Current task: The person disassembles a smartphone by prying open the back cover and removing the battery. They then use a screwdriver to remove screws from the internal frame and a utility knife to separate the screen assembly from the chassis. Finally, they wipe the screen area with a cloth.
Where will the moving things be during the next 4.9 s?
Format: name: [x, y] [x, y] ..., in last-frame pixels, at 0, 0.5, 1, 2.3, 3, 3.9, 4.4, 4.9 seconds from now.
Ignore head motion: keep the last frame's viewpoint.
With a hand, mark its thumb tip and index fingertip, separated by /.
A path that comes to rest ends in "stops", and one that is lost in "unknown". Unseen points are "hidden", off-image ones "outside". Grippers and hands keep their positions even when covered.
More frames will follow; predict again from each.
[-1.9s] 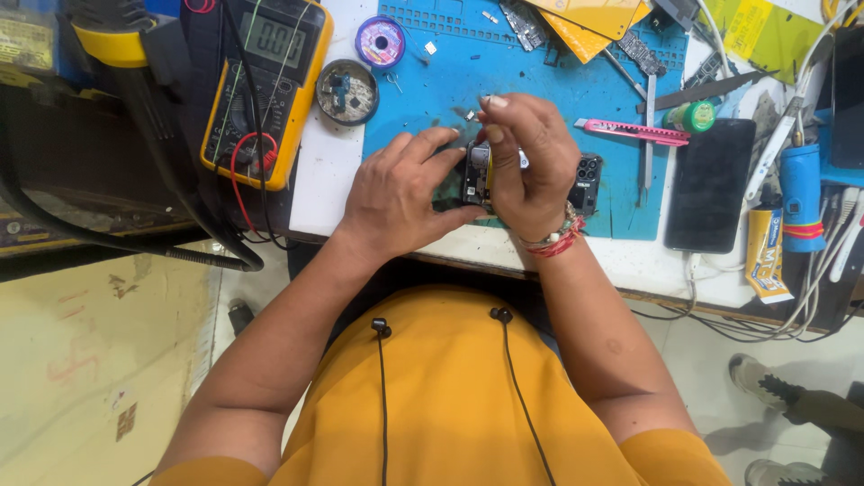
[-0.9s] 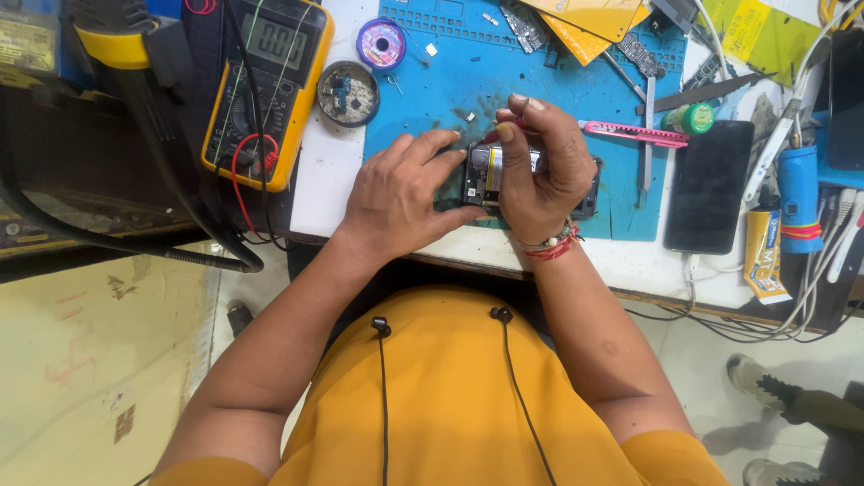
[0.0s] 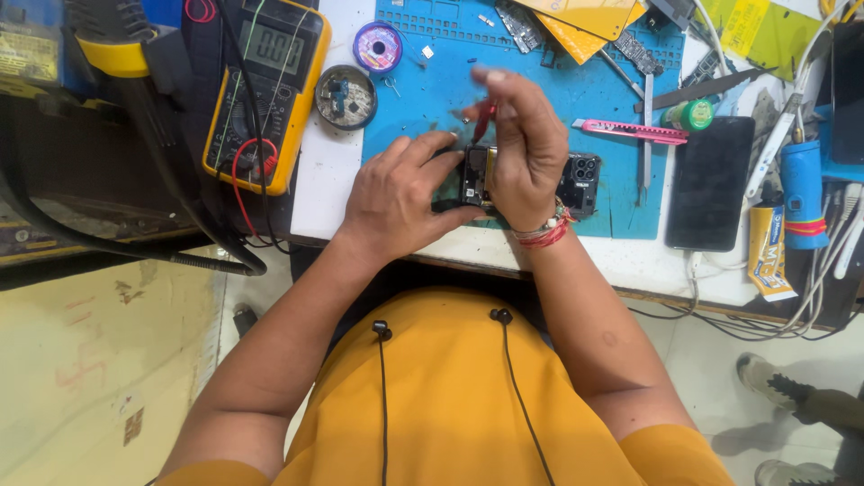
red precision screwdriver: [485, 119] [485, 102] [480, 108] [526, 120] [495, 118] [501, 120] [503, 117] [536, 109]
left hand: [480, 217]/[454, 154] [477, 218]/[452, 155] [479, 218]/[453, 155] [457, 172]/[451, 162] [468, 189]/[463, 179] unknown
right hand: [490, 104]/[490, 74] [481, 109]/[484, 75] [495, 114]/[490, 82] [533, 123]/[568, 87] [495, 114]/[500, 80] [523, 110]/[521, 77] [512, 110]/[516, 77] [549, 110]/[580, 77]

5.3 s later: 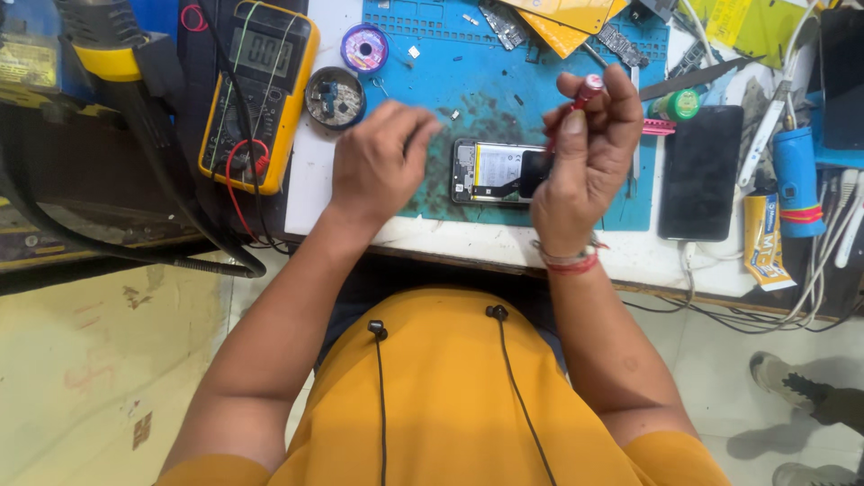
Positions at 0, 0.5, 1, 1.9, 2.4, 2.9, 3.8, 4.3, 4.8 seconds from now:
red precision screwdriver: [572, 111] [512, 214] [454, 210] [550, 193] [555, 170] [568, 131] stops
blue rotary tool with metal tip: [797, 181] [797, 181] [797, 181] [797, 181] [797, 181] [797, 161] [604, 277] [540, 248] [539, 245]
left hand: [436, 127]/[432, 111] [463, 220]/[464, 129] [442, 219]/[464, 128] [450, 210]/[441, 199] [458, 202]/[448, 194] [460, 206]/[443, 198] [462, 208]/[448, 147] [453, 209]/[445, 151] [453, 208]/[447, 151]
right hand: [574, 117]/[607, 82] [499, 207]/[498, 183] [457, 212]/[453, 194] [518, 213]/[543, 168] [543, 171]/[551, 145] [769, 160]/[792, 145] [617, 263]/[593, 244] [522, 256]/[543, 225] [527, 258]/[546, 227]

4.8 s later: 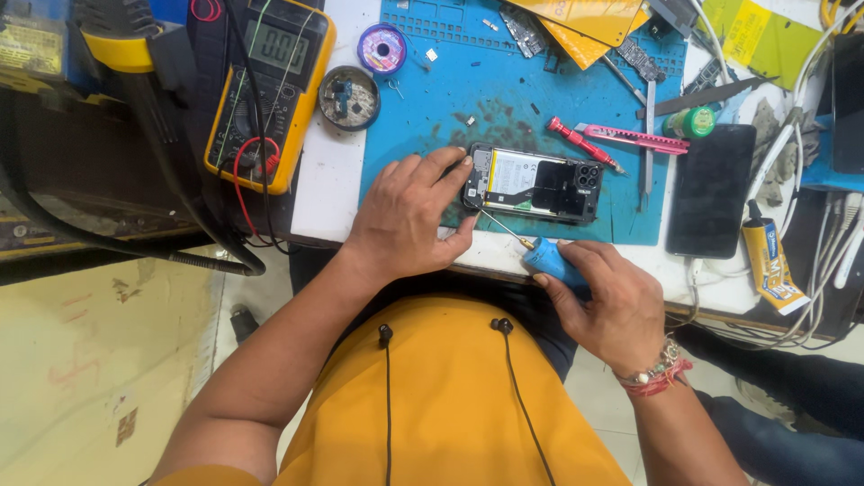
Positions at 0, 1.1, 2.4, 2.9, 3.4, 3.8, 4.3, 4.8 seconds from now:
opened black smartphone: [532, 184] [533, 192] [535, 194] [539, 194] [546, 197] [552, 197] [554, 185] [554, 188]
blue rotary tool with metal tip: [558, 265] [558, 255] [560, 263] [565, 272] [541, 314] [521, 310] [528, 302] [551, 318]
left hand: [468, 221]/[465, 163] [471, 230]/[465, 169] [473, 229]/[463, 170] [476, 229]/[474, 165] [470, 234]/[485, 184] stops
right hand: [542, 275]/[563, 245] [544, 264]/[560, 235] [550, 266]/[566, 241] [556, 274]/[574, 248] [527, 314]/[549, 294] [518, 312]/[524, 292] [535, 292]/[529, 277] [536, 313]/[564, 295]

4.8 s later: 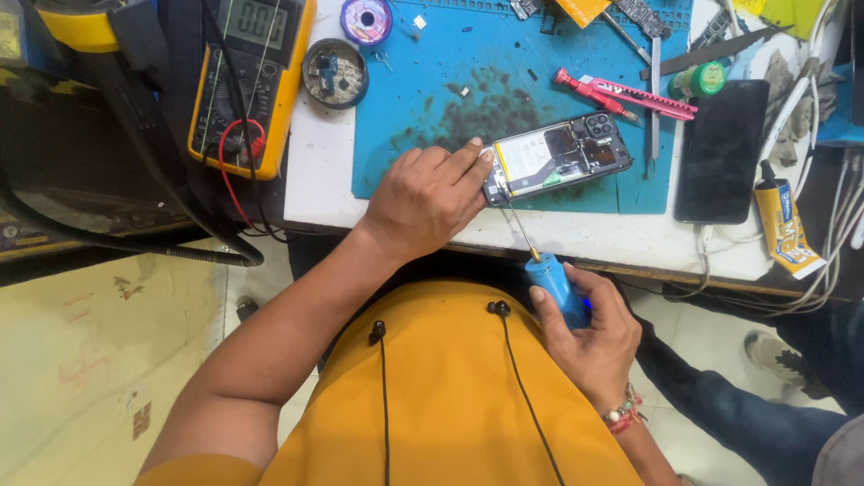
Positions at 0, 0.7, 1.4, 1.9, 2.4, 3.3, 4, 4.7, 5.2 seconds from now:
opened black smartphone: [555, 157] [556, 156] [559, 155] [557, 153] [534, 147] [522, 153] [523, 150] stops
red precision screwdriver: [594, 94] [594, 94] [594, 94] [594, 94] [594, 94] [654, 37] [483, 161] [444, 141] [460, 132]
blue rotary tool with metal tip: [556, 290] [544, 289] [533, 277] [524, 272] [802, 201] [824, 204] stops
pink utility knife: [639, 97] [639, 97] [639, 97] [639, 97] [639, 97] [619, 84] stops
left hand: [479, 195]/[486, 157] [482, 199]/[488, 160] [484, 202]/[486, 164] [485, 203]/[485, 167] [460, 187]/[468, 134] [472, 199]/[455, 105] [472, 192]/[456, 100] stops
right hand: [540, 288]/[569, 269] [533, 292]/[556, 271] [529, 282]/[535, 263] [522, 280]/[528, 257] [773, 221]/[820, 207] [636, 44]/[646, 24] [502, 166]/[531, 134] [474, 157]/[456, 136] [472, 157]/[465, 134]

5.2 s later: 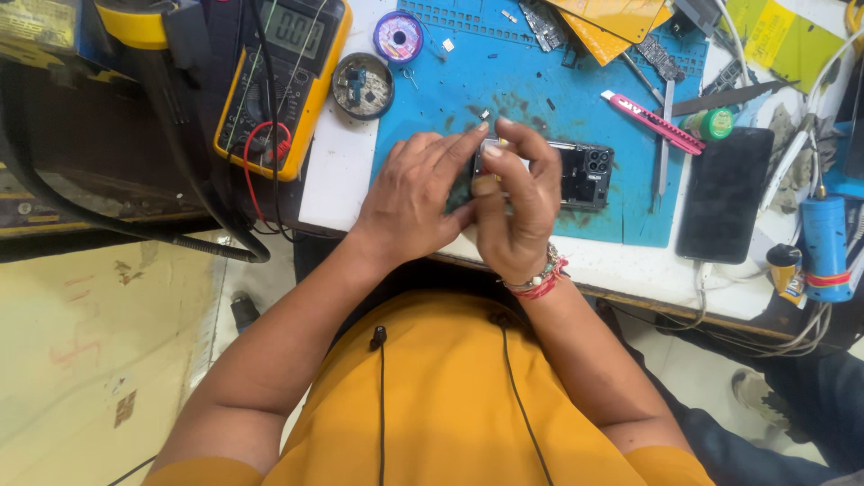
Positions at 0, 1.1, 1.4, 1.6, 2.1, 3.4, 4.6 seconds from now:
opened black smartphone: [545, 174] [537, 171] [533, 170] [535, 170] [521, 131] [544, 166] [518, 258]
red precision screwdriver: [490, 153] [539, 155] [574, 138] [581, 188] [557, 141] [608, 176] [598, 123]
left hand: [483, 207]/[478, 120] [476, 189]/[473, 171] [458, 157]/[451, 98] [489, 205]/[471, 96] [484, 187]/[416, 75] [476, 196]/[459, 103] [542, 270]/[553, 262]
right hand: [490, 174]/[486, 153] [552, 161]/[591, 132] [579, 149]/[584, 119] [534, 190]/[564, 156] [566, 145]/[546, 111] [577, 166]/[575, 150] [545, 245]/[573, 210]

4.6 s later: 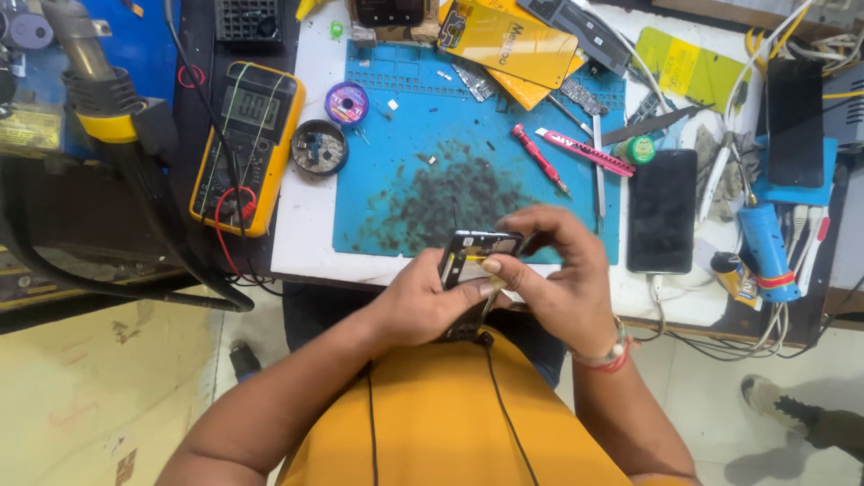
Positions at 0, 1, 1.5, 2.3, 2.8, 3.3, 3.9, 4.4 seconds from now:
opened black smartphone: [471, 281] [495, 258] [495, 234] [508, 214] [509, 204] [511, 185] stops
left hand: [496, 290]/[509, 281] [476, 259]/[514, 215] [471, 236]/[505, 194] [478, 228]/[512, 200] [468, 221]/[475, 213] [481, 207]/[484, 201] stops
right hand: [495, 266]/[515, 231] [522, 252]/[551, 236] [520, 231]/[542, 216] [525, 229]/[543, 219] [520, 212]/[536, 201] [517, 195]/[545, 178] [509, 192]/[541, 177] [520, 196]/[541, 180]

